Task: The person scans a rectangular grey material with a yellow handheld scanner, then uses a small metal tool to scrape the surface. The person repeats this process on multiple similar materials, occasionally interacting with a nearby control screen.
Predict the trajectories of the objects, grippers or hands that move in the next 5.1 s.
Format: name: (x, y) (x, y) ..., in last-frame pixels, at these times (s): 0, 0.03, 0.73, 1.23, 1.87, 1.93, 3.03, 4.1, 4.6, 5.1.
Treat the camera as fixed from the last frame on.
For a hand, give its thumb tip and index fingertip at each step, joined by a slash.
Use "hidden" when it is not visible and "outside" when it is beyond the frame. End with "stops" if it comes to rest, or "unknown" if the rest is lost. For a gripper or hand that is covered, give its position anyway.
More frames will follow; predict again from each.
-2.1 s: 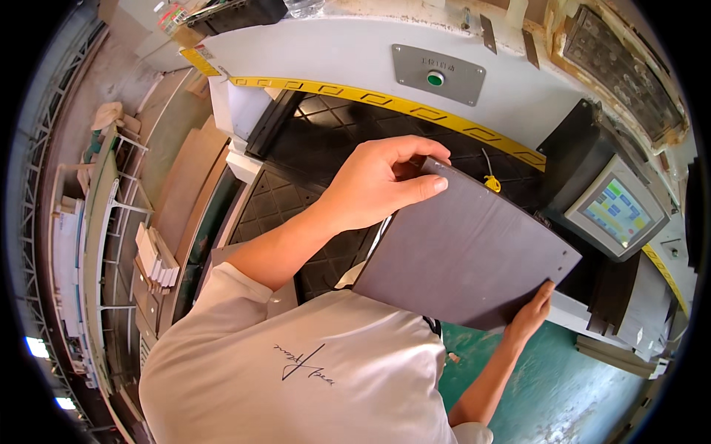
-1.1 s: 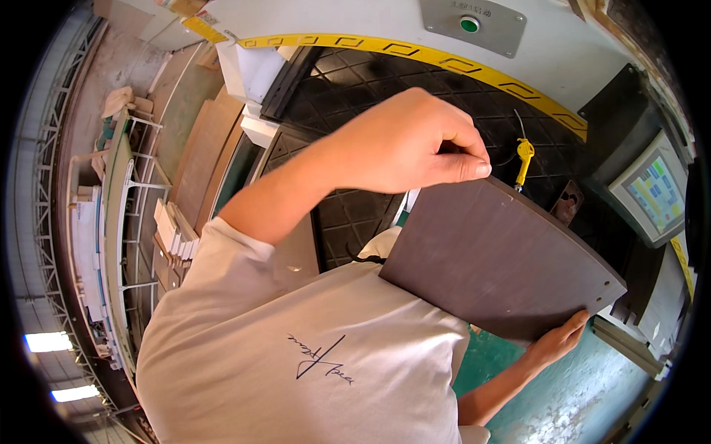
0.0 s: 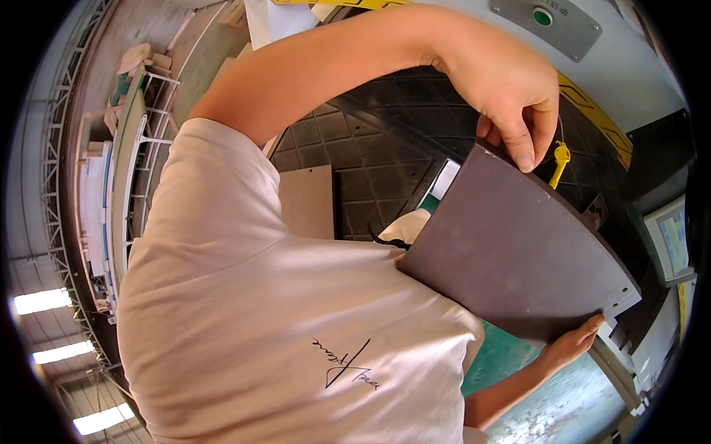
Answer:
dark grey rectangular panel: (517, 246) (517, 247) (510, 249) (515, 245) (514, 250) (514, 247) (477, 227) (420, 139) (445, 152) (447, 150)
left hand: (525, 170)/(514, 163) (528, 171)/(515, 166) (531, 174)/(503, 173) (546, 163)/(528, 171) (527, 184)/(515, 173) (540, 179)/(521, 175) (432, 163)/(426, 159) (380, 189)/(394, 192) (437, 221)/(426, 233) (436, 216)/(437, 222)
right hand: (602, 315)/(597, 309) (602, 316)/(597, 309) (598, 312)/(591, 309) (598, 313)/(591, 309) (597, 317)/(590, 314) (597, 317)/(588, 312) (576, 243)/(572, 243) (444, 160)/(446, 159) (458, 220)/(457, 221) (661, 96)/(660, 80)

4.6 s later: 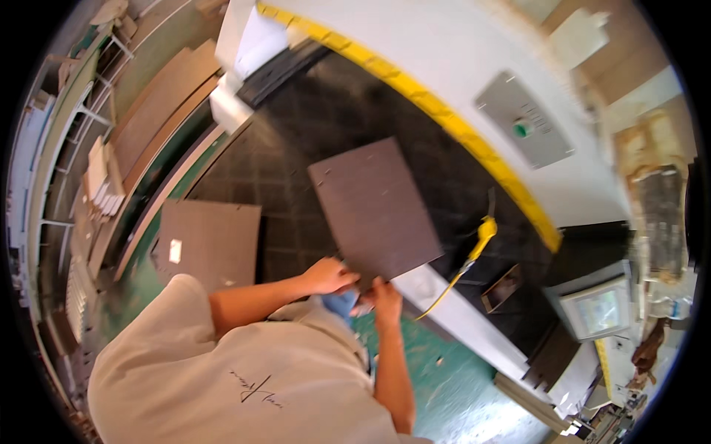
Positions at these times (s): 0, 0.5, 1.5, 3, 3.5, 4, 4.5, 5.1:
small white glue bottle: hidden (639, 115) (577, 243) (366, 284) (366, 282) (366, 279) (365, 283) (372, 290)
left hand: (357, 276)/(345, 285) (355, 269)/(355, 274) (337, 235)/(339, 238) (333, 161)/(322, 144) stops
right hand: (377, 276)/(375, 275) (611, 224)/(615, 208) (600, 237)/(614, 236) (366, 284)/(373, 272) (366, 280)/(373, 271) (366, 278)/(373, 269) (367, 282)/(373, 273) (375, 297)/(381, 282)

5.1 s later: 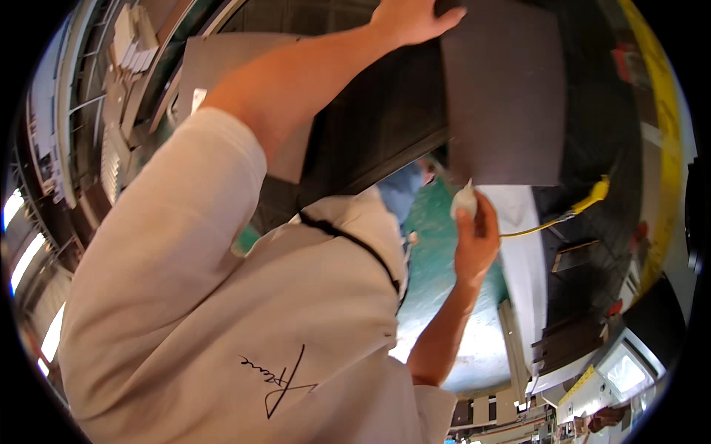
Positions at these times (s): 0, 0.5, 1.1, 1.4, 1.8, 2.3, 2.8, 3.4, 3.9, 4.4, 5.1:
dark grey rectangular panel: (503, 91) (503, 91) (503, 91) (503, 91) (477, 102) (478, 121) (475, 129) (477, 131) (470, 124) (481, 106) (469, 97)
yellow air blow gun: (593, 195) (593, 195) (593, 195) (585, 189) (475, 319) (488, 269) (479, 281) (419, 283) (409, 287) (417, 289) (451, 273)
left hand: (458, 13)/outside (454, 15)/outside (443, 8)/outside (443, 29)/(423, 9) (467, 48)/(477, 8) (508, 113)/(524, 71) (507, 112)/(523, 72) (506, 112)/(521, 74) (504, 108)/(520, 72) (510, 77)/(517, 42) (483, 59)/(486, 27)

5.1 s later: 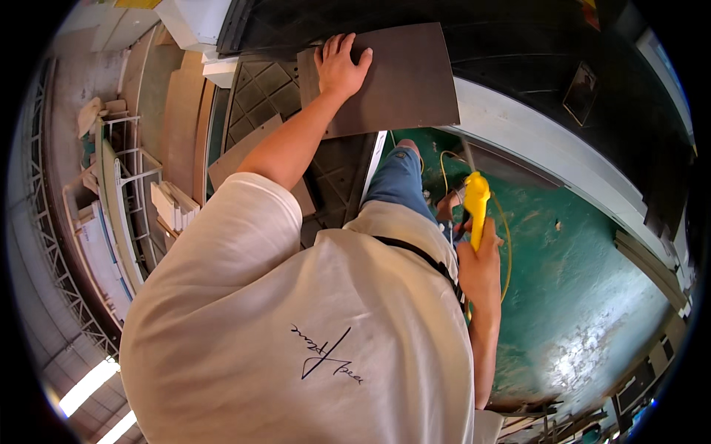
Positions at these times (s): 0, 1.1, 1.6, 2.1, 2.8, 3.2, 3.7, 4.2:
dark grey rectangular panel: (380, 80) (381, 94) (381, 97) (383, 99) stops
yellow air blow gun: (477, 203) (480, 245) (480, 230) (481, 235) (470, 234) (462, 238) (444, 244) (448, 264)
left hand: (368, 52)/(351, 35) (448, 142)/(474, 123) (452, 141)/(473, 125) (445, 141)/(464, 128) (446, 141)/(464, 128) (446, 140)/(461, 132) stops
right hand: (468, 243)/(470, 225) (449, 273)/(461, 243) (452, 259)/(459, 230) (453, 261)/(461, 232) (446, 257)/(450, 229) (441, 261)/(441, 228) (423, 268)/(424, 238) (454, 273)/(436, 262)

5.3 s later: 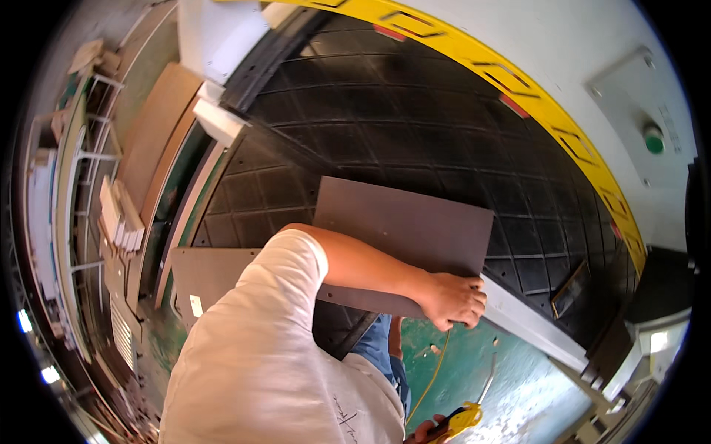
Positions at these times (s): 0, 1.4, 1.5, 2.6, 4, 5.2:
yellow air blow gun: (461, 421) (424, 402) (420, 395) (425, 413) (535, 317) (553, 199)
left hand: (452, 323)/(464, 324) (455, 325)/(470, 328) (453, 324)/(471, 325) (457, 320)/(484, 318) (441, 319)/(463, 322) (439, 319)/(455, 319)
right hand: (434, 417)/(426, 400) (400, 418)/(406, 394) (397, 419)/(403, 393) (394, 435)/(395, 410) (510, 327)/(514, 318) unknown

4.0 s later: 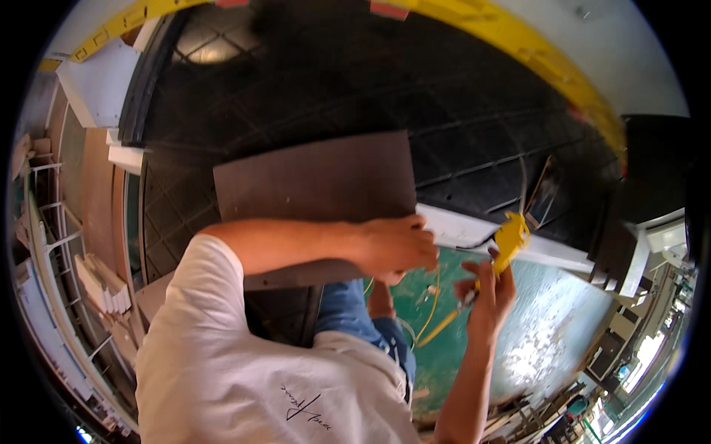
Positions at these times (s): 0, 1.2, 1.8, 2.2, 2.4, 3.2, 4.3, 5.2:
dark grey rectangular panel: (317, 202) (308, 211) (315, 205) (321, 208) (324, 208) (343, 241) (316, 209) (334, 231)
yellow air blow gun: (508, 242) (488, 100) stops
flat metal scraper blade: hidden hidden (585, 318) (531, 328) (528, 326) (448, 321) (406, 239) (412, 243)
left hand: (401, 269)/(427, 267) (400, 271)/(418, 265) (403, 269)/(414, 267) (400, 267)/(411, 264) (401, 267)/(411, 265) (441, 334)/(427, 331) (342, 146)/(325, 106) (332, 79)/(334, 78)

